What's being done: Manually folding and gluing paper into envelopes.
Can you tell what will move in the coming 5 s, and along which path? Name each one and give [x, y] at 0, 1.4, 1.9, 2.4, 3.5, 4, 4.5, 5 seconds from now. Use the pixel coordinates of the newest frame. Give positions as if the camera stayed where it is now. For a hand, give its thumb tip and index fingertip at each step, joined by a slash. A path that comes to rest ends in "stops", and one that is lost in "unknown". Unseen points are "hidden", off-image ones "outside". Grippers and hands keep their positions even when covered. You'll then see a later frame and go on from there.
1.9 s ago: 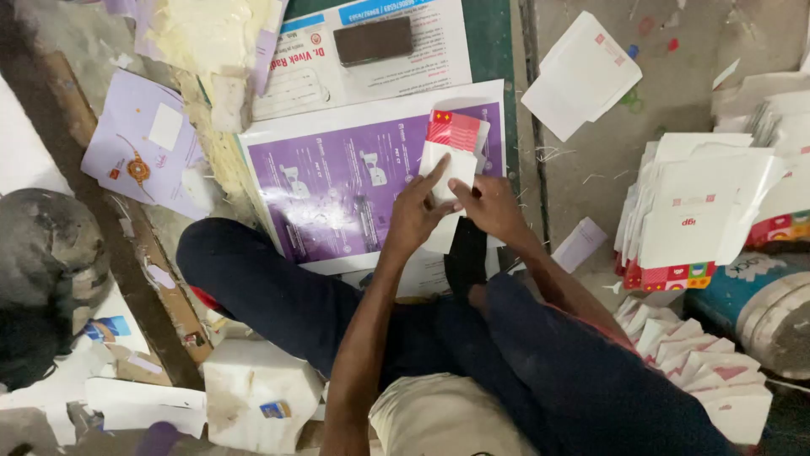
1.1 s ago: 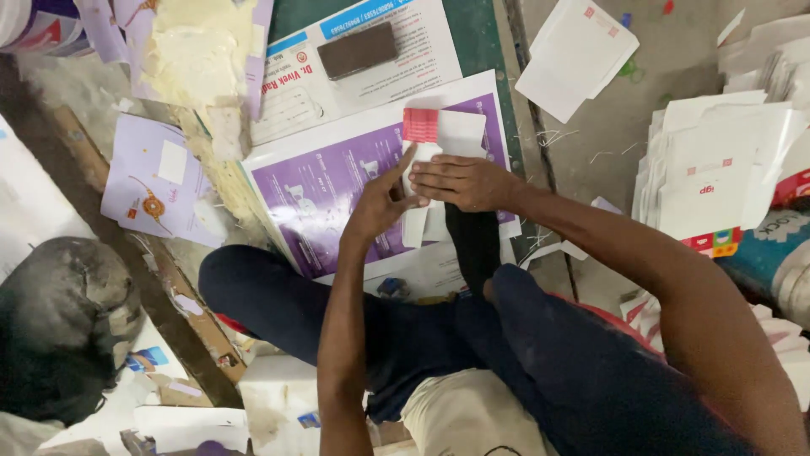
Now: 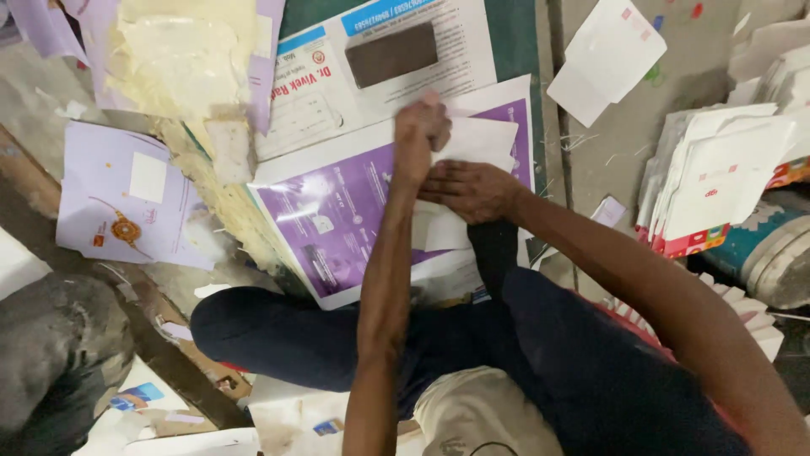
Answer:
stack of white envelope blanks with red flaps: [463, 171] [468, 180] [477, 153] [457, 160] [443, 182] [452, 179] [444, 166] [470, 170]
dark brown rectangular block: [391, 54] [391, 54] [391, 54] [391, 54] [391, 54] [423, 26] [422, 127] [427, 207]
left hand: [433, 98]/[435, 132] [388, 194]/[385, 204] [450, 145]/[429, 130] [381, 149]/[379, 133] [392, 82]/[391, 94] [400, 23]/[380, 34] [436, 127]/[394, 105] [433, 183]/[389, 173]
right hand: [448, 204]/[426, 192] [453, 231]/[432, 167] [455, 224]/[439, 163] [434, 236]/[421, 185] [425, 225]/[411, 196] [427, 225]/[407, 197] [432, 222]/[408, 202] [461, 191]/[441, 184]

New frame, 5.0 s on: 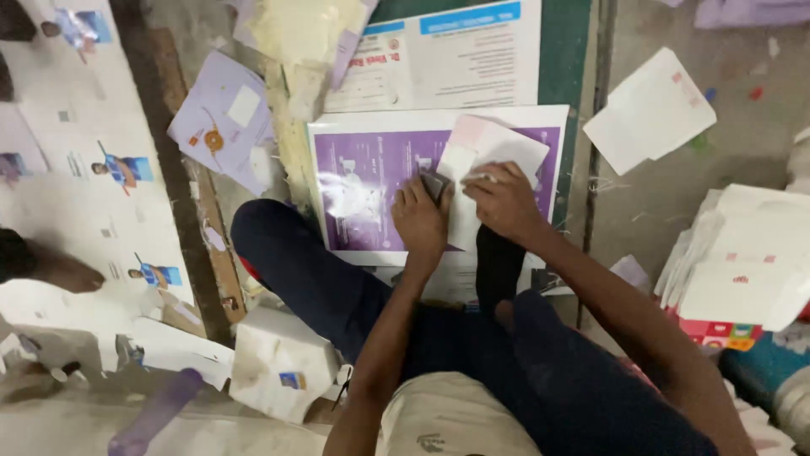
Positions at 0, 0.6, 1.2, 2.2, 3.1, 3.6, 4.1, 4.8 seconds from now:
stack of white envelope blanks with red flaps: [487, 171] [471, 181] [483, 188] [474, 168] [463, 181] [470, 184] [468, 173] [482, 153]
dark brown rectangular block: [433, 187] [409, 182] [448, 210] [340, 188] [340, 188] [414, 176] [423, 112] [461, 112]
left hand: [450, 178]/[413, 165] [434, 167]/[410, 166] [470, 202]/[427, 180] [448, 184]/[438, 186] [428, 191]/[399, 177] [424, 166]/[391, 157] [447, 99]/[419, 95] [477, 103]/[450, 94]
right hand: [477, 190]/[459, 180] [489, 160]/[440, 154] [482, 164]/[439, 154] [478, 191]/[496, 118] [475, 138]/[419, 134] [482, 155]/[428, 143] [477, 195]/[448, 168] [479, 212]/[458, 182]

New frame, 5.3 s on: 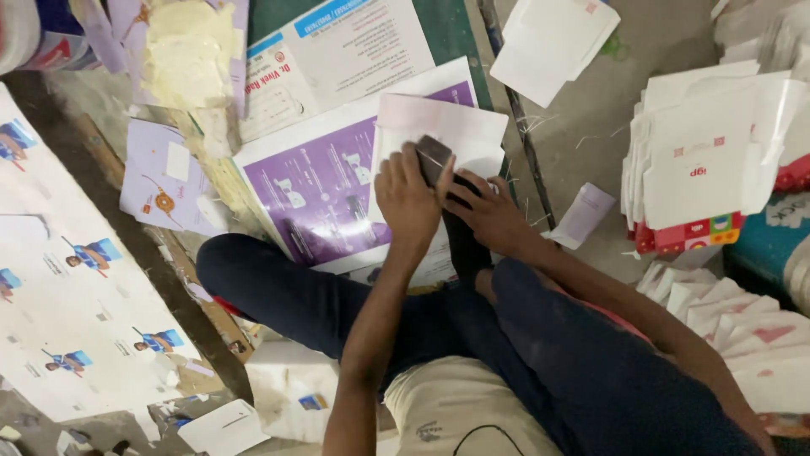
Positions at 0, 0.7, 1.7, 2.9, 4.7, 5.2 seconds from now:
stack of white envelope blanks with red flaps: [438, 146] [450, 157] [432, 221] [411, 196] [464, 181] [419, 192]
dark brown rectangular block: [433, 160] [373, 54] [309, 117] stops
left hand: [451, 159]/[410, 139] [393, 88]/[360, 63] [419, 217]/[410, 198] [418, 221]/[415, 216] [421, 214]/[411, 193] [394, 219]/[378, 195]
right hand: [471, 220]/[443, 200] [458, 188]/[464, 171] [434, 209]/[436, 195] [433, 203]/[436, 196] [448, 167]/[466, 132] unknown

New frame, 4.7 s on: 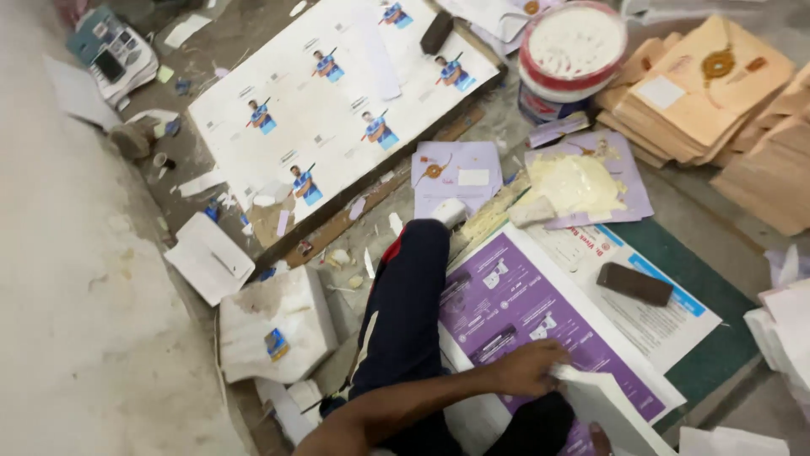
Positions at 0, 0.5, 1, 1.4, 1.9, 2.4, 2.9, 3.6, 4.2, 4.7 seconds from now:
stack of white envelope blanks with red flaps: [607, 412] [604, 382] [611, 437] [599, 417] [594, 404] [594, 417] [559, 355] [569, 393] [555, 370] [573, 383]
left hand: [556, 387]/[571, 369] [559, 369]/[572, 345] [549, 398]/[559, 372] [542, 388]/[552, 367] [538, 373]/[548, 356] [530, 384]/[544, 364] [545, 381]/[535, 363] [535, 346]/[527, 341] [553, 350]/[557, 337] [556, 389]/[560, 385]

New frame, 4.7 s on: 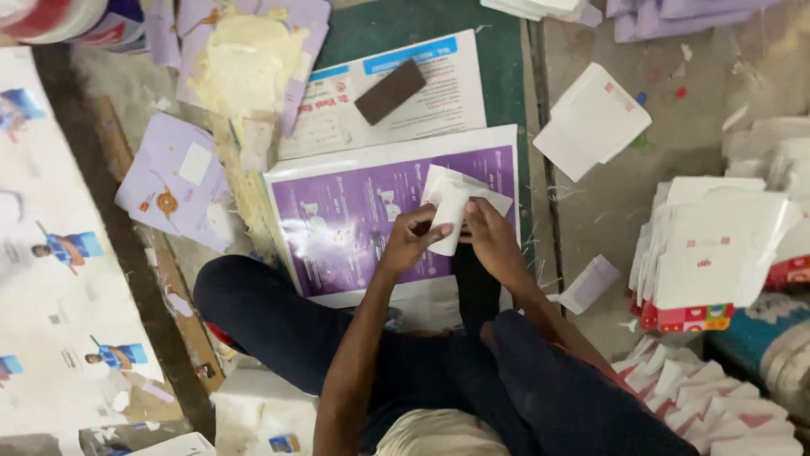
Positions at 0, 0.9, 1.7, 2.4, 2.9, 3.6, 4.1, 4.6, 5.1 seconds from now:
stack of white envelope blanks with red flaps: [458, 206] [459, 206] [459, 204] [463, 194] [477, 197] [463, 194] [458, 206] [468, 190] [470, 199]
dark brown rectangular block: [390, 91] [390, 91] [390, 91] [390, 91] [390, 91] [390, 91] [421, 86] [466, 170] [435, 151]
left hand: [453, 225]/[453, 217] [458, 240]/[458, 191] [412, 222]/[408, 217] [424, 149]/[423, 173] [424, 165]/[421, 195] [431, 176]/[431, 197] [440, 99]/[430, 73] [478, 206]/[457, 192] [448, 159]/[437, 138]
right hand: [467, 205]/[466, 193] [461, 225]/[459, 217] [440, 217]/[461, 231] [439, 227]/[452, 223] [453, 205]/[472, 203] [441, 206]/[462, 205] [443, 213]/[457, 207] [447, 211]/[461, 203] [442, 202]/[457, 204]

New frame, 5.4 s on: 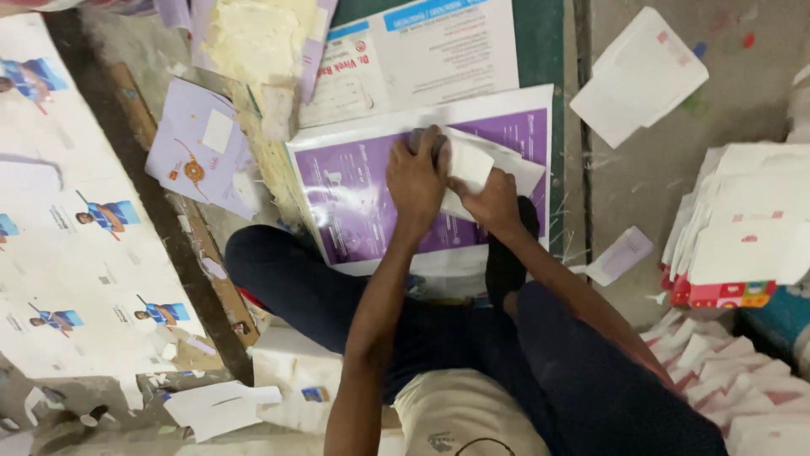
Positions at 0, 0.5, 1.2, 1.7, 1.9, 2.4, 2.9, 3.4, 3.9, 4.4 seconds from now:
stack of white envelope blanks with red flaps: [481, 171] [478, 176] [486, 190] [462, 180] [463, 175] [487, 169] [474, 175] [473, 169] [479, 172] [489, 178]
dark brown rectangular block: [428, 149] [418, 179] [455, 155] [370, 148] [370, 148] [370, 148] [370, 148] [370, 148] [389, 113] [445, 118]
left hand: [443, 151]/[431, 132] [426, 168]/[412, 153] [461, 161]/[464, 141] [433, 192]/[437, 166] [458, 192]/[437, 175] [463, 186]/[460, 179] [431, 183]/[426, 164] [382, 168]/[383, 179] [400, 104]/[370, 102] [464, 118]/[429, 101]
right hand: [448, 185]/[464, 179] [449, 185]/[464, 178] [453, 199]/[467, 191] [457, 202]/[490, 152] [453, 212]/[489, 141] [467, 226]/[514, 140] [461, 227]/[467, 166] [455, 228]/[449, 175] [455, 227]/[455, 179] [454, 224]/[454, 183]

